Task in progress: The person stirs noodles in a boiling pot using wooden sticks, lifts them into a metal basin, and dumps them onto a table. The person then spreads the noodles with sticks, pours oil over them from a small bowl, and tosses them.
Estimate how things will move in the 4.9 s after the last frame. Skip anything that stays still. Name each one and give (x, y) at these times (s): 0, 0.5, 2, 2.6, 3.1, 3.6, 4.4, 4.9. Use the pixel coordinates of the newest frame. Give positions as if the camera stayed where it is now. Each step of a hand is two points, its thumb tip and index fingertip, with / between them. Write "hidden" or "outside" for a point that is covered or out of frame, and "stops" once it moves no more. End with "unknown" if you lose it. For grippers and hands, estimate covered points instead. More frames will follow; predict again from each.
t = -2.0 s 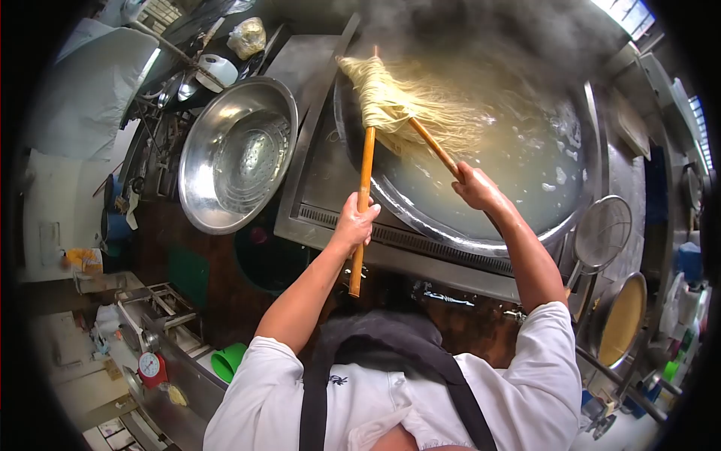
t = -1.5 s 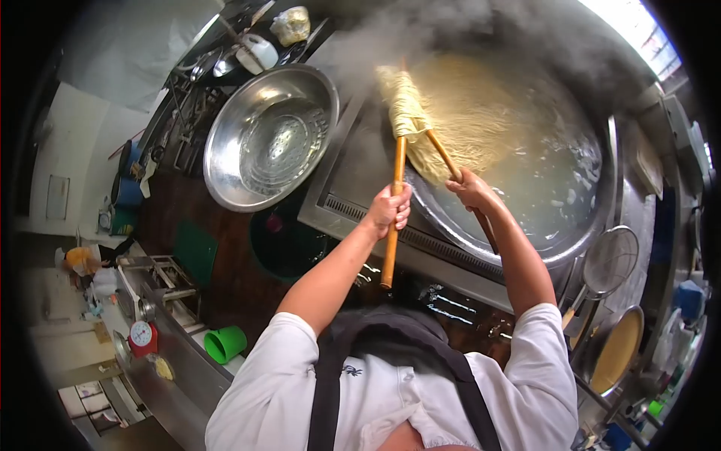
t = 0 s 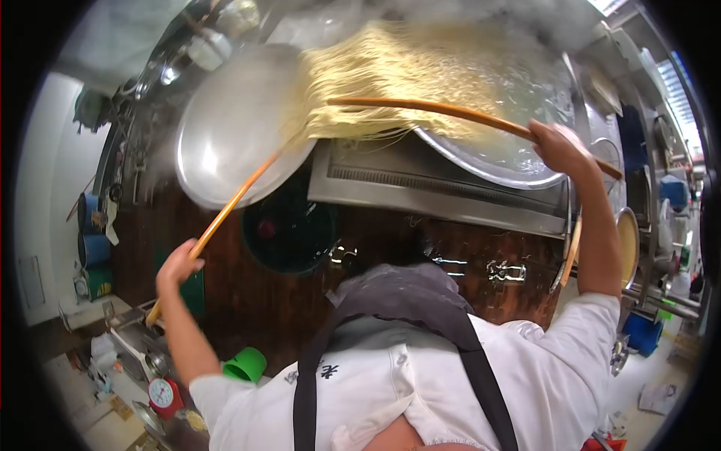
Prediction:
long wooden stick: (220, 219) (422, 183) (197, 236) (429, 181) (371, 135) (239, 191) (408, 206) (418, 148)
long curved wooden stick: (484, 118) (583, 126) (491, 140) (561, 144) (444, 132) (323, 147) (596, 126) (485, 148)
batch of yellow noodles: (389, 85) (447, 77) (360, 84) (419, 73) (350, 83) (312, 100) (417, 75) (365, 80)
left hand: (200, 266)/(197, 254) (429, 219)/(418, 213) (192, 295)/(185, 280) (438, 207)/(431, 202) (387, 147)/(379, 143) (250, 189)/(248, 193) (399, 261)/(396, 256) (433, 153)/(425, 155)
right hand: (541, 147)/(540, 138) (604, 144)/(600, 141) (543, 175)/(547, 167) (571, 154)/(566, 153) (438, 140)/(442, 135) (327, 155)/(329, 152) (624, 150)/(622, 150) (487, 159)/(489, 155)

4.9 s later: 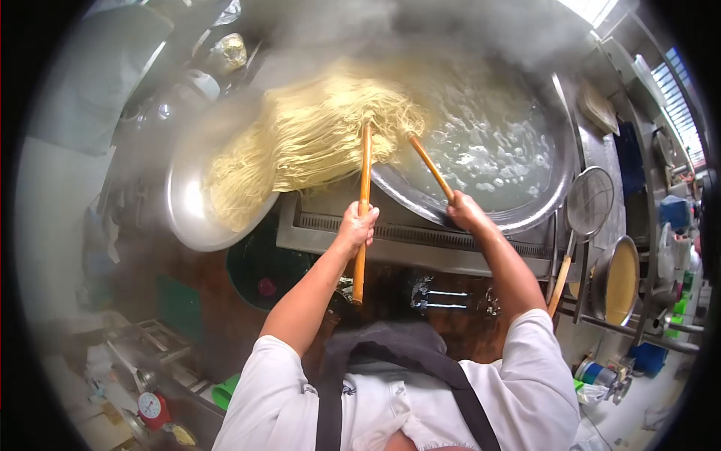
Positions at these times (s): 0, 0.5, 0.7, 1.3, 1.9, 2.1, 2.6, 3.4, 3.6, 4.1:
long wooden stick: (364, 203) (211, 243) (212, 257) (202, 269) (314, 232) (248, 225) (182, 261) (319, 204) (315, 168) (236, 215)
long curved wooden stick: (448, 194) (291, 205) (278, 215) (504, 175) (397, 217) (309, 225) (302, 217) (473, 138) (452, 153) (319, 191)
batch of yellow noodles: (315, 133) (230, 165) (232, 172) (268, 159) (269, 153) (229, 171) (214, 186) (274, 135) (274, 135) (259, 141)
left hand: (379, 207)/(372, 209) (222, 243)/(222, 243) (225, 262)/(222, 265) (197, 358)/(189, 341) (330, 251)/(325, 246) (266, 242)/(263, 236) (181, 292)/(175, 280) (326, 220)/(317, 211) (328, 172)/(319, 172) (256, 240)/(252, 235)
right hand: (450, 206)/(453, 201) (286, 221)/(298, 211) (289, 227)/(294, 220) (548, 224)/(547, 219) (410, 253)/(414, 248) (330, 257)/(333, 250) (347, 251)/(345, 245) (484, 146)/(484, 147) (469, 170)/(466, 167) (356, 222)/(356, 218)

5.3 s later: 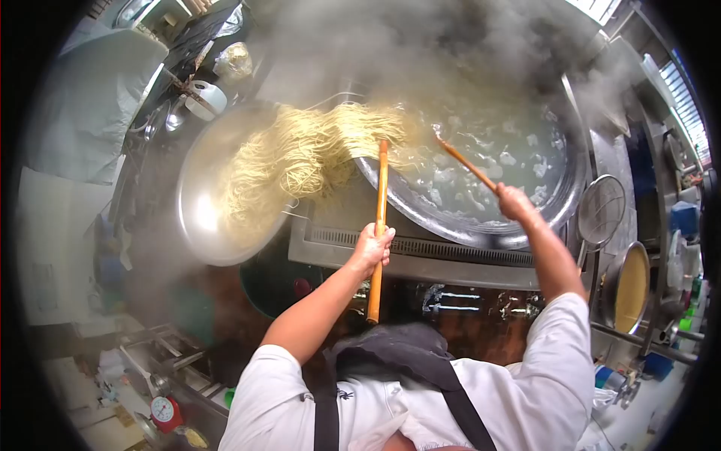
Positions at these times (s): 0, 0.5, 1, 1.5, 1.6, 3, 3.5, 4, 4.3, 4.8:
long wooden stick: (381, 220) (275, 227) (226, 289) (233, 287) (299, 293) (166, 325) (334, 249) (311, 204) (257, 232) (190, 304)
long curved wooden stick: (491, 185) (380, 217) (340, 241) (546, 195) (560, 204) (409, 203) (498, 184) (422, 204) (344, 231) (374, 221)
batch of yellow noodles: (299, 152) (284, 159) (283, 173) (288, 171) (288, 171) (245, 195) (270, 167) (264, 172) (246, 193) (250, 191)
left hand: (393, 229)/(387, 231) (293, 250)/(286, 243) (235, 321)/(227, 313) (228, 364)/(222, 349) (280, 353)/(279, 344) (170, 373)/(161, 356) (340, 271)/(333, 265) (327, 225)/(320, 222) (272, 244)/(266, 239) (188, 347)/(183, 335)
right hand: (501, 195)/(500, 193) (383, 237)/(391, 228) (349, 248)/(348, 242) (586, 240)/(583, 235) (584, 221)/(583, 223) (470, 239)/(466, 233) (508, 191)/(505, 190) (430, 228)/(435, 219) (354, 250)/(358, 243) (410, 231)/(413, 227)

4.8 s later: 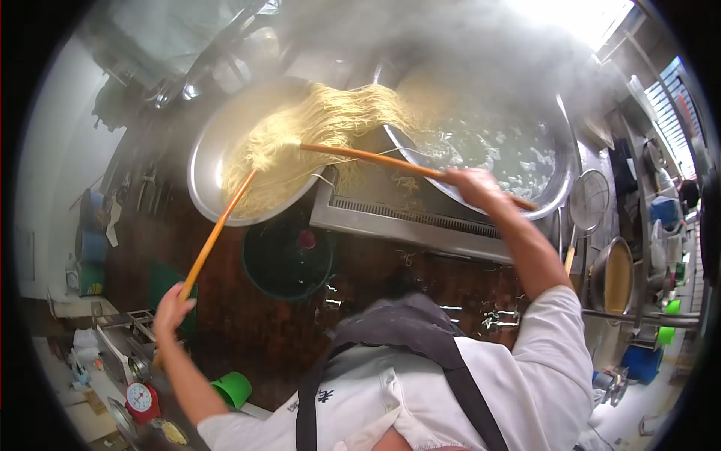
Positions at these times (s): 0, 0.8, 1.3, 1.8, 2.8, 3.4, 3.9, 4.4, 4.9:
long wooden stick: (203, 254) (373, 184) (284, 171) (189, 264) (291, 179) (156, 247) (292, 263) (284, 261) (278, 262)
long curved wooden stick: (419, 170) (477, 177) (383, 180) (447, 182) (368, 175) (421, 178) (450, 214) (452, 229) (447, 250)
batch of yellow noodles: (299, 138) (312, 130) (298, 133) (295, 142) (283, 144) (282, 155) stops
left hand: (192, 305)/(188, 289) (385, 192)/(376, 189) (299, 175)/(293, 180) (186, 301)/(183, 282) (306, 189)/(301, 186) (142, 316)/(136, 288) (291, 314)/(281, 298) (274, 319)/(265, 302) (266, 319)/(259, 300)
right hand: (452, 178)/(451, 178) (486, 191)/(486, 189) (395, 200)/(396, 193) (490, 206)/(484, 202) (391, 212)/(394, 203) (477, 245)/(481, 233) (493, 275)/(494, 265) (492, 289)/(492, 282) (482, 316)/(482, 306)

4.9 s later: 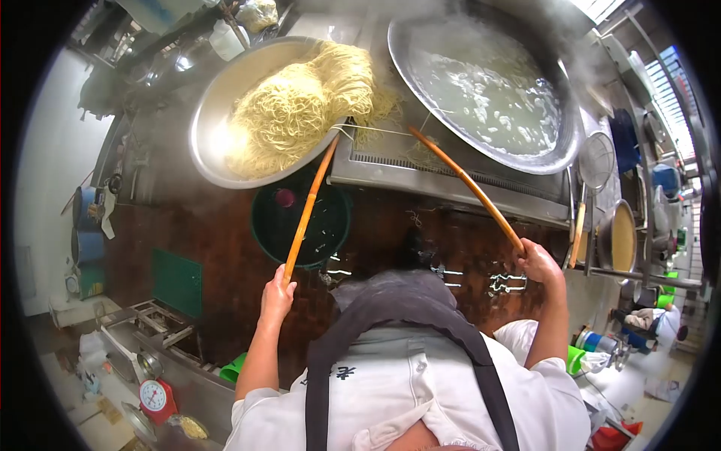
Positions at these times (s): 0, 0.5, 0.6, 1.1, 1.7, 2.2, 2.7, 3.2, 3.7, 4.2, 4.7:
long wooden stick: (304, 220) (344, 179) (351, 165) (329, 123) (341, 91) (261, 119) (204, 213) (259, 154) (222, 140) (249, 242) (287, 135)
long curved wooden stick: (482, 196) (400, 183) (396, 171) (446, 125) (388, 90) (344, 58) (416, 149) (417, 63) (368, 54) (450, 88) (396, 48)
left hand: (294, 284)/(284, 265) (352, 190)/(340, 177) (362, 169)/(354, 160) (334, 164)/(331, 161) (343, 135)/(333, 129) (263, 131)/(263, 137) (216, 223)/(220, 211) (261, 236)/(261, 223) (247, 231)/(237, 215) (269, 276)/(265, 258) (296, 224)/(286, 217)
right hand: (520, 261)/(519, 251) (396, 202)/(401, 199) (391, 190)/(397, 187) (480, 195)/(484, 185) (381, 95)/(382, 95) (397, 73)/(391, 71) (477, 209)/(478, 202) (424, 68)/(422, 70) (419, 69)/(414, 66) (469, 97)/(464, 95) (392, 47)/(392, 48)

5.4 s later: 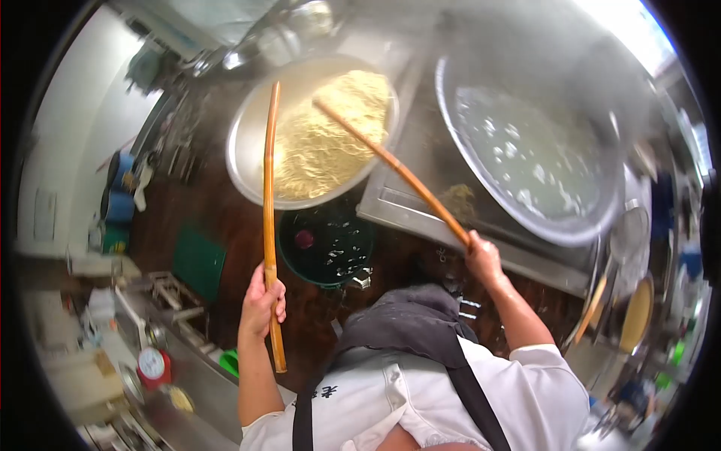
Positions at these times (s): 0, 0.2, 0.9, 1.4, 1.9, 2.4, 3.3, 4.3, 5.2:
long wooden stick: (269, 225) (328, 255) (553, 321) (598, 285) (623, 282) (623, 282) (606, 269) (590, 274) (590, 274)
long curved wooden stick: (411, 179) (442, 220) (546, 309) (572, 271) (594, 263) stops
mesh strainer with wooden handle: (621, 248) (621, 248) (621, 248) (621, 248) (621, 248) (604, 251) (621, 243) stops
wire skimmer with metal handle: hidden hidden (614, 261) (614, 261) (620, 272) (625, 272) (630, 275) (652, 229) (542, 157)
left hand: (280, 280)/(274, 261) (322, 292)/(317, 263) (520, 316)/(516, 301) (561, 301)/(571, 275) (588, 309)/(592, 288) (595, 298)/(604, 277) (580, 289)/(585, 269) (577, 294)/(580, 270) (507, 255)/(489, 236)
right hand: (469, 246)/(471, 241) (465, 308)/(468, 303) (537, 318)/(537, 324) (588, 311)/(578, 311) (584, 319)/(584, 320) (588, 318)/(589, 320) (594, 299)/(596, 304) (616, 281)/(623, 277) (564, 220)/(564, 216)

